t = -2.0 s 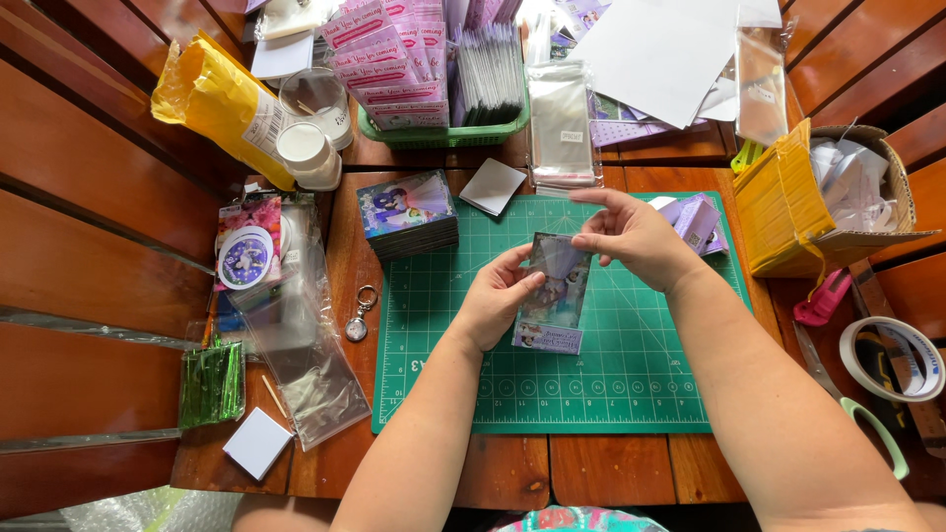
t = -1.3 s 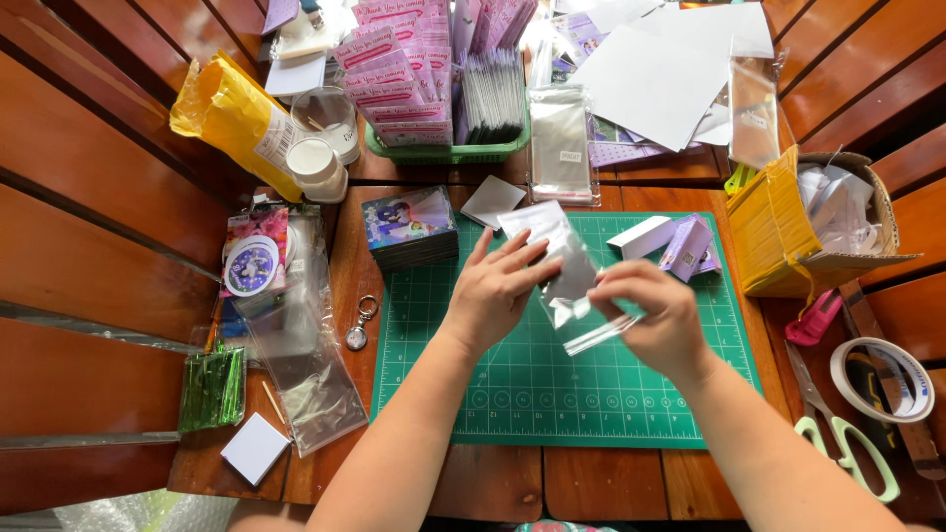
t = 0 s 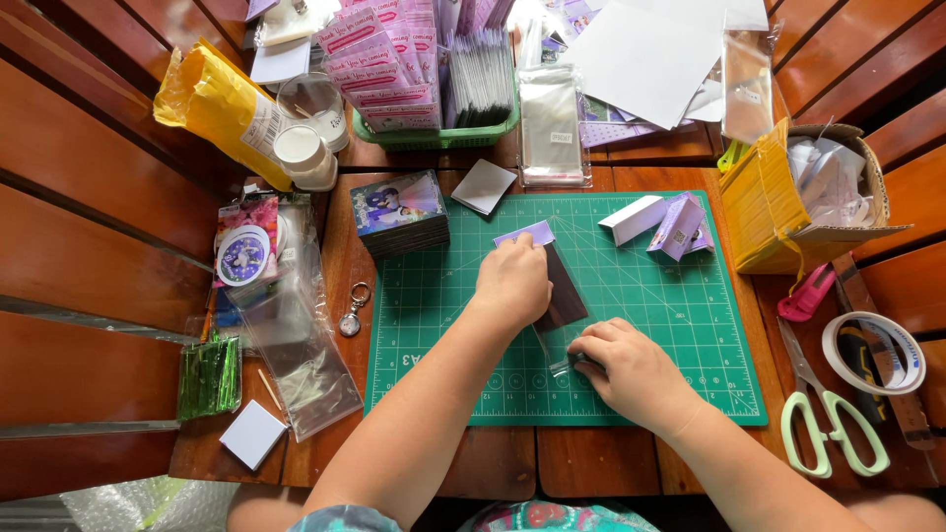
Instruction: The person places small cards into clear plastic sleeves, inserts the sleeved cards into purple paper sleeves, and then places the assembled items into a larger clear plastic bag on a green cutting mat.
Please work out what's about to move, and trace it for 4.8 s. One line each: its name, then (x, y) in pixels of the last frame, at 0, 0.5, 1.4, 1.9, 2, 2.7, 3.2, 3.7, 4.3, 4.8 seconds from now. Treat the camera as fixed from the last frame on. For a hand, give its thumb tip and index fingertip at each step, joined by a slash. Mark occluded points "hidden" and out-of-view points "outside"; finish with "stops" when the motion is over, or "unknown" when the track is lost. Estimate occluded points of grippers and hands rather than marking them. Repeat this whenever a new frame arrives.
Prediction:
thin adhesive backing strip: (566, 365) (565, 367) (561, 359) (859, 181) (829, 176) (890, 169) hidden hidden hidden hidden
left hand: (547, 291)/(532, 257) (557, 333)/(535, 260) (555, 345)/(533, 244) (560, 347)/(533, 252) (560, 346)/(534, 250) (561, 344)/(535, 246) (560, 346)/(534, 249) (559, 344)/(533, 249) (559, 338)/(536, 248) (539, 352)/(534, 249)
right hand: (580, 367)/(574, 352) (573, 370)/(565, 353) (585, 370)/(582, 372) (861, 178)/(875, 171) (843, 189)/(850, 191) (917, 165)/(920, 149) (622, 340)/(619, 318) (587, 324)/(585, 312) (589, 332)/(580, 320) (604, 333)/(591, 329)

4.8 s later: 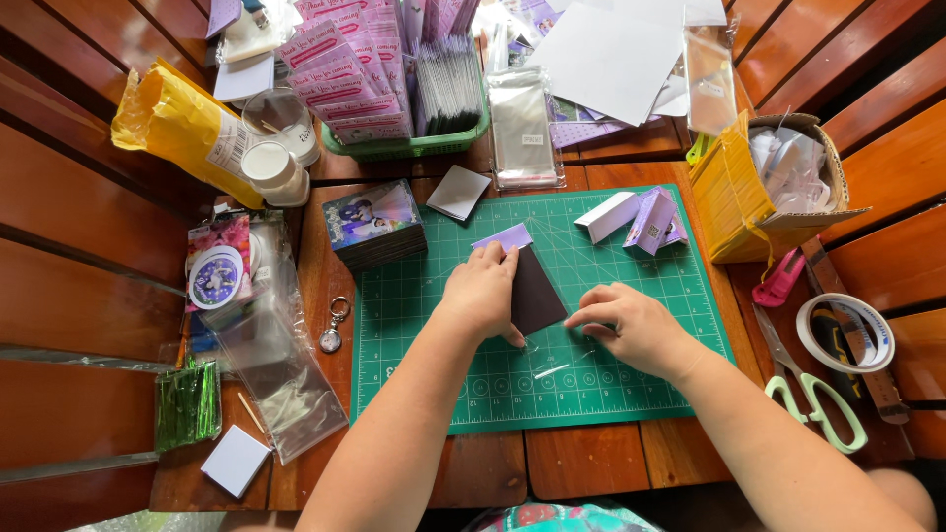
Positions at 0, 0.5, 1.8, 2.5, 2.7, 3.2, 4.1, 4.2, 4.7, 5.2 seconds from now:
left hand: (523, 352)/(511, 250) (524, 351)/(514, 249) (530, 307)/(515, 304) (532, 309)/(513, 297) (532, 308)/(515, 299) (531, 309)/(511, 294) (541, 360)/(534, 303) (546, 361)/(534, 305) (563, 377)/(554, 311) (574, 418)/(555, 323)
right hand: (585, 328)/(572, 325) (574, 321)/(571, 318) (565, 308)/(573, 291) (555, 327)/(552, 308) (553, 329)/(551, 305) (540, 333)/(539, 301) (544, 367)/(549, 307) (543, 373)/(550, 308) (554, 366)/(557, 311) (547, 302)/(560, 270)

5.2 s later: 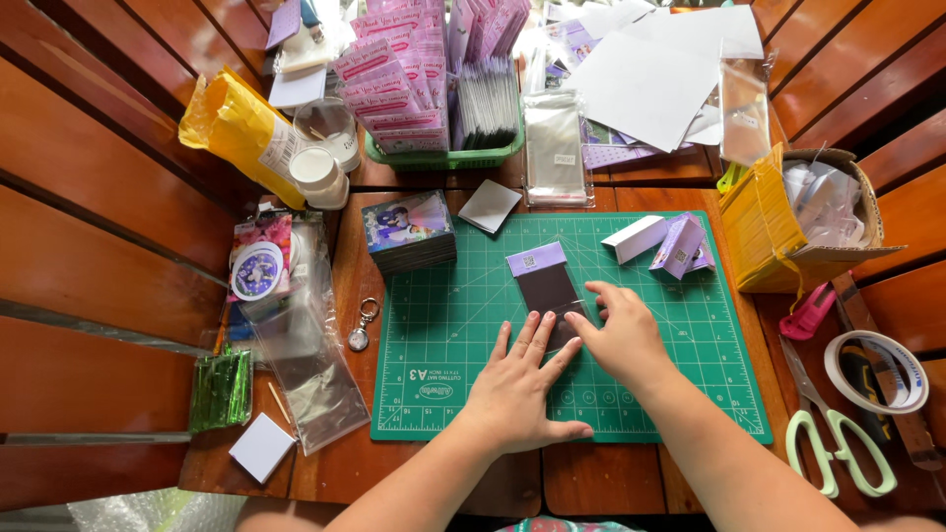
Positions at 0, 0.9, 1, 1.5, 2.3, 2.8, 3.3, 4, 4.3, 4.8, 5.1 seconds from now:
photo card in clear sleeve with purple header: (547, 287) (546, 275) (513, 292) (529, 301) (485, 92) (480, 91) (515, 162) (638, 140) (627, 146) (576, 182) (518, 306)
left hand: (593, 432)/(578, 337) (544, 339)/(545, 310) (518, 315)/(535, 305) (523, 321)/(520, 297) (516, 318)/(504, 287) (518, 319)/(507, 288) (523, 319)/(515, 292) (522, 321)/(517, 296) (521, 322)/(515, 296) (506, 317)/(503, 301) (424, 297)/(415, 281)
right hand: (571, 317)/(585, 286) (560, 291)/(563, 296) (527, 301)/(530, 303) (558, 331)/(568, 315) (509, 98)/(506, 91) (507, 99)/(503, 86) (555, 177)/(548, 157) (665, 162)/(654, 141) (654, 166)/(643, 147) (595, 192)/(594, 176) (559, 284)/(531, 276)

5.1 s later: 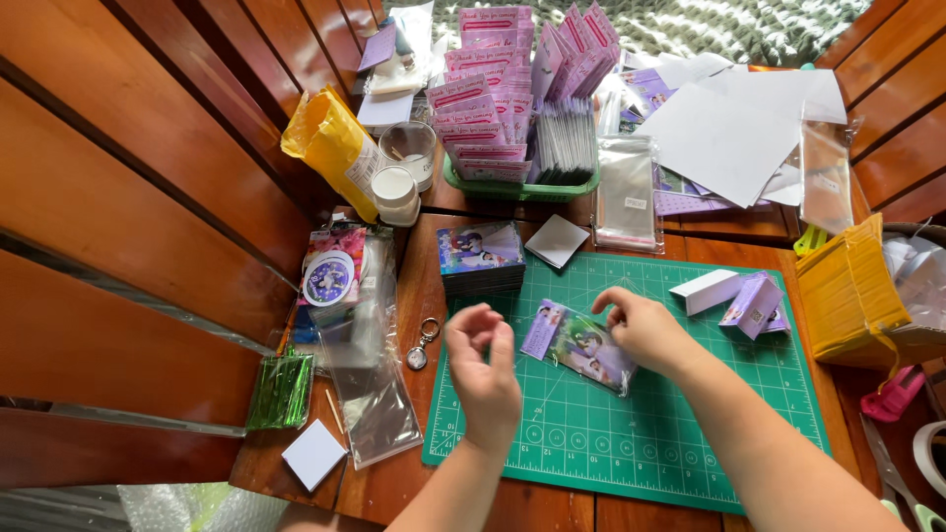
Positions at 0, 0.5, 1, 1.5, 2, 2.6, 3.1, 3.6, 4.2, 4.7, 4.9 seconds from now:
thick stack of photo cards: (480, 259) (480, 254) (541, 253) (558, 257) stops
green cutting mat: (624, 372) (624, 372) (624, 372) (624, 372) (624, 372) (620, 372) (623, 370) (623, 371) (627, 367) (643, 371) (643, 373)
small white paper pad: (556, 241) (556, 241) (556, 241) (556, 241) (556, 241) (556, 241) (556, 241) (556, 241) (556, 241) (556, 241) (628, 230)
left hand: (501, 329)/(492, 312) (461, 235)/(429, 241) (545, 232)/(493, 229) (544, 336)/(524, 323) (538, 371)/(514, 354) (509, 302)/(476, 279) (510, 301)/(478, 280) (514, 302)/(483, 282) stops
right hand: (625, 330)/(595, 318) (495, 237)/(511, 237) (547, 244)/(568, 240) (591, 355)/(599, 312) (580, 362)/(603, 326) (754, 407)/(777, 391) (767, 406)/(803, 383) (774, 395)/(804, 375) (779, 388)/(803, 370) (645, 292)/(652, 274) (611, 246)/(622, 229)

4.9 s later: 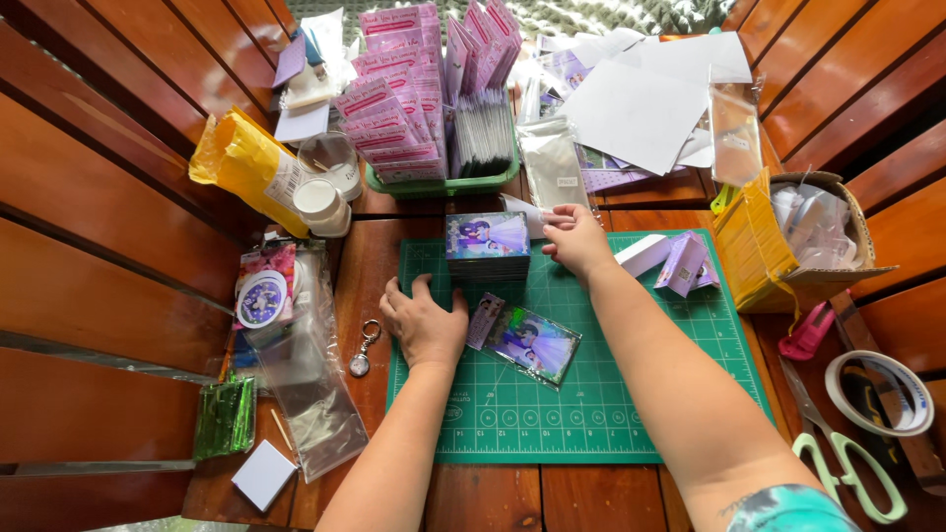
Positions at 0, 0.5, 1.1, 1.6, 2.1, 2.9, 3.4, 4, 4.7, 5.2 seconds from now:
photo card in clear sleeve with purple header: (525, 338) (525, 338) (525, 338) (513, 340) (512, 340) (515, 354) (507, 358) (503, 340) (371, 271) (370, 263)
small white paper pad: (526, 216) (546, 194) (581, 210) stops
left hand: (457, 295)/(427, 280) (456, 295)/(427, 279) (456, 296)/(426, 280) (447, 297)/(421, 280) (477, 351)/(460, 330) (500, 327)/(495, 306) (490, 315)/(468, 287) (488, 308)/(490, 307) (486, 349)/(484, 357) (491, 343)/(487, 349)
right hand: (543, 229)/(552, 211) (564, 199)/(570, 180) (603, 198)/(607, 182) (522, 361)/(545, 309) (526, 362)/(543, 315) (552, 359)/(545, 340) (538, 367)/(532, 354) (530, 364)/(548, 321) (398, 290)/(387, 269) (387, 277)/(384, 261)

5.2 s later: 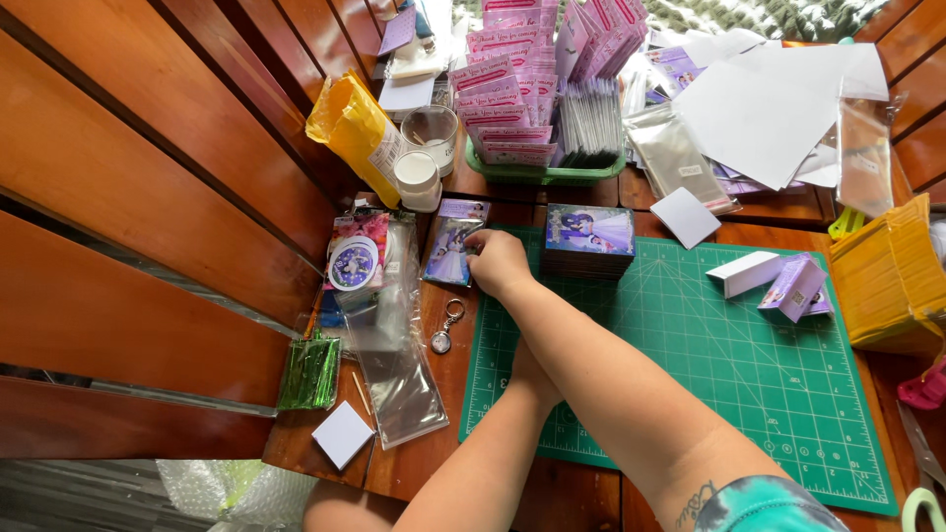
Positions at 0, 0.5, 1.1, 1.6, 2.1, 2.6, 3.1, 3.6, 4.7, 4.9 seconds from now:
empty clear plastic sleeve: hidden hidden hidden (379, 352) (391, 351) (483, 316) (619, 350) (643, 356) (629, 332) (629, 332)
left hand: (576, 340)/(572, 346) (582, 340)/(576, 343) (551, 305)/(550, 303) (377, 335)/(339, 322) (349, 330)/(343, 330) (507, 333)/(476, 290) (590, 337)/(575, 332) (597, 353)/(589, 342) (619, 352)/(612, 323) (619, 353)/(610, 323)
right hand: (467, 258)/(465, 243) (468, 257)/(464, 246) (703, 391)/(694, 376) (753, 435)/(746, 419) (745, 434)/(740, 420) (697, 412)/(700, 322) (683, 389)/(701, 328) (708, 364)/(747, 311) (684, 363)/(686, 347) (684, 363)/(687, 348)

